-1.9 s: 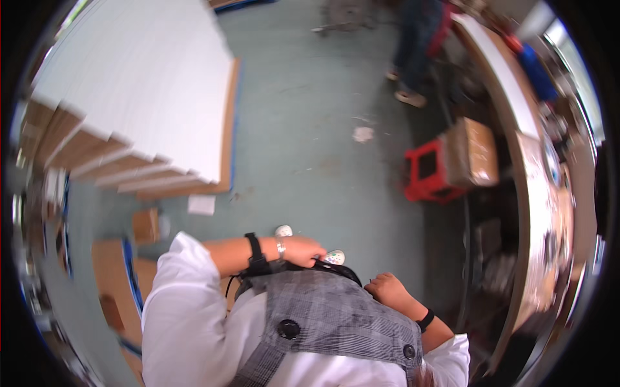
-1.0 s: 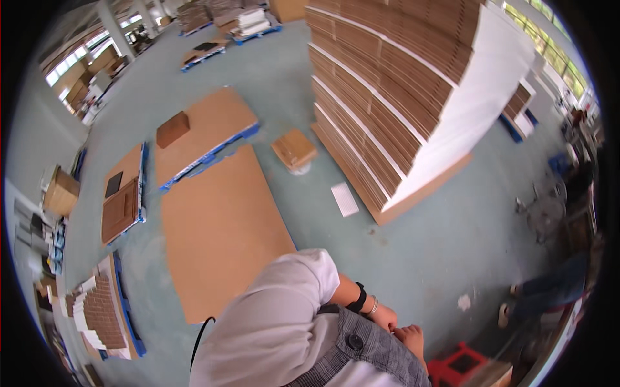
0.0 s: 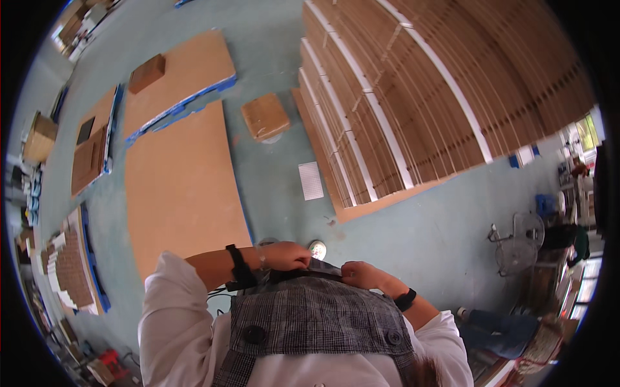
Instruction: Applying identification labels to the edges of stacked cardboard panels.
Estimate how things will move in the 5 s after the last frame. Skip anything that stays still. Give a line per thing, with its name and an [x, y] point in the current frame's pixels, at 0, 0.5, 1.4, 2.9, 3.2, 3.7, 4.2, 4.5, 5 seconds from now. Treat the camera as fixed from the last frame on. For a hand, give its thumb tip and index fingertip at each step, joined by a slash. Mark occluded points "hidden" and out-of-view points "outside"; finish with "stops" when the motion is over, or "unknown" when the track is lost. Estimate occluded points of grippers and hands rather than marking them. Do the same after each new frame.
white printed label sheets: [311, 181] [311, 181] [310, 182] [317, 185] [304, 192] [341, 280] [329, 345] [309, 379] [348, 362]
bucket stool with taped cardboard seat: [265, 118] [265, 118] [265, 118] [276, 126] [280, 128] [253, 136] [242, 205] [272, 249] [301, 261]
left hand: [306, 270]/[305, 268] [242, 199]/[244, 198] [247, 127]/[241, 132] [260, 120]/[263, 118] [269, 130]/[263, 125] [242, 140]/[240, 124] [229, 209]/[236, 183] [256, 259]/[265, 228] [280, 274]/[299, 247]
right hand: [344, 281]/[342, 278] [326, 211]/[327, 211] [311, 179]/[312, 173] [318, 189]/[320, 188] [315, 192]/[317, 192] [343, 275]/[347, 277] [341, 356]/[344, 356] [317, 386]/[321, 386] [357, 374]/[359, 375]

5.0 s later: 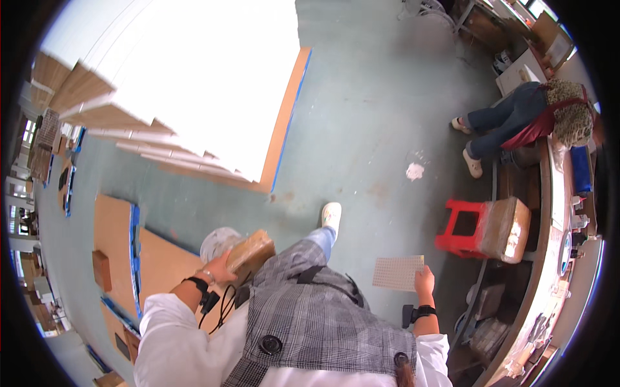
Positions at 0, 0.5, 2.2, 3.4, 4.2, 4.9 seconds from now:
white printed label sheets: [398, 273] [434, 203] outside outside outside outside
bucket stool with taped cardboard seat: [242, 255] [272, 187] [346, 10] outside [287, 19] [297, 15]
left hand: [236, 280]/[229, 249] [266, 213]/[256, 188] [363, 12]/[350, 24] outside/[342, 10] [304, 23]/[306, 32] [360, 14]/[358, 10]
right hand: [418, 273]/[422, 271] [452, 202]/[454, 201] outside outside outside outside

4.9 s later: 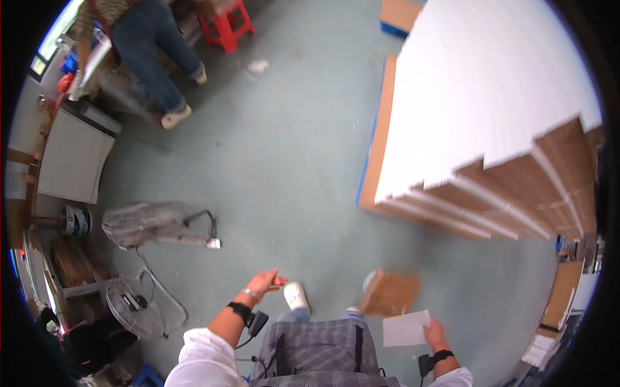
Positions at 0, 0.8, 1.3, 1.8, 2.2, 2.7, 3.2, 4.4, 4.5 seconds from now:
white printed label sheets: [406, 329] [350, 56] [394, 67] outside outside outside outside outside outside
left hand: [275, 271]/[279, 282] [184, 109]/[187, 114] outside outside outside outside outside outside outside
right hand: [423, 326]/[426, 323] [370, 49]/[373, 50] [405, 65]/[406, 68] outside outside/[391, 0] outside outside outside outside

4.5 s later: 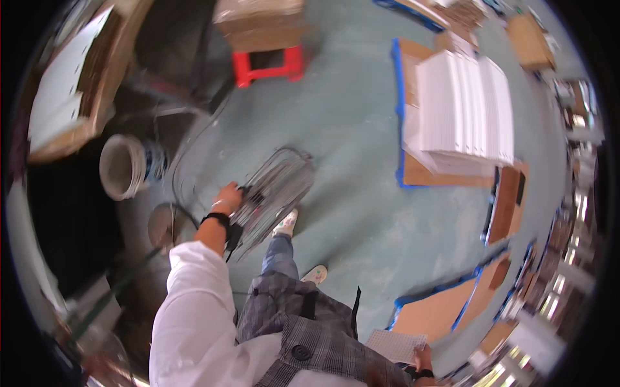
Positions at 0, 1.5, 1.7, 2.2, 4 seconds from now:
white printed label sheets: [397, 346] outside outside outside outside
left hand: [241, 191]/[237, 186] [434, 349]/[435, 345] outside outside outside
right hand: [415, 349]/[418, 345] outside outside outside outside

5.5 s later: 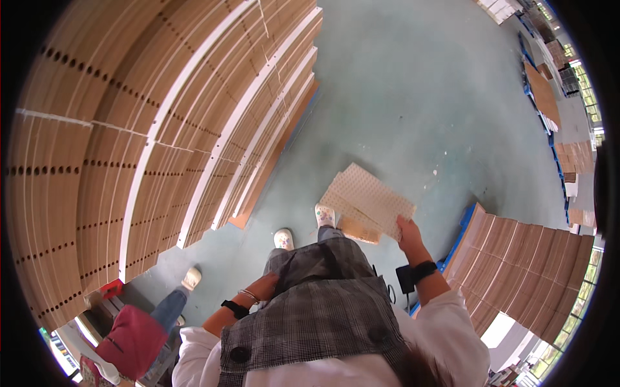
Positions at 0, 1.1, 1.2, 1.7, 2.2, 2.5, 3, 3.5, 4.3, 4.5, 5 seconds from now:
white printed label sheets: [368, 200] [316, 147] [314, 146] [316, 128] [327, 122] [336, 122] [345, 136] [345, 142] [313, 146] [301, 180] [278, 211]
left hand: [276, 286]/[280, 281] [322, 269]/[323, 267] [326, 239]/[326, 238] [353, 212]/[353, 208] [347, 212]/[342, 208] [346, 213]/[341, 212] [341, 219]/[335, 219] [339, 221]/[335, 220] [290, 194]/[282, 190] [292, 202]/[278, 195] [278, 218]/[273, 215]
right hand: [399, 216]/[395, 213] [332, 131]/[333, 127] [326, 128]/[327, 125] [329, 113]/[327, 113] [346, 119]/[344, 116] [354, 123]/[352, 123] [360, 139]/[358, 140] [360, 144]/[361, 147] [324, 127]/[315, 128] [302, 150]/[293, 155] [289, 194]/[276, 186]

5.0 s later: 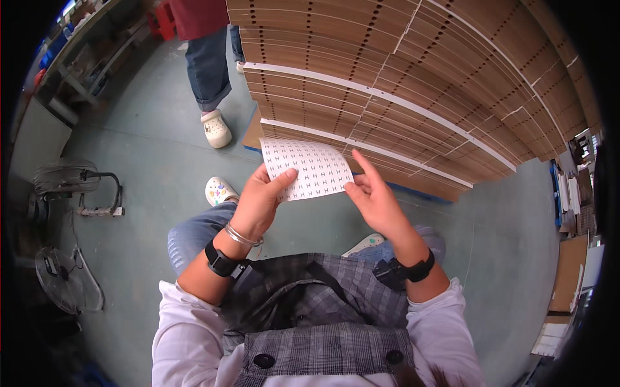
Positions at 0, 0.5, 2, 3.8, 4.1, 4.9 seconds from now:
white printed label sheets: [307, 169] [318, 162] [329, 196] [340, 242] stops
left hand: [293, 170]/[296, 161] [316, 192]/[310, 160] [320, 191]/[323, 182] [336, 224]/[335, 216] [341, 223]/[339, 216] [343, 226]/[340, 219]
right hand: [350, 184]/[356, 155] [346, 183]/[344, 159] [335, 186]/[337, 181] [351, 222]/[351, 214] [357, 223]/[356, 216] [354, 226]/[355, 218]

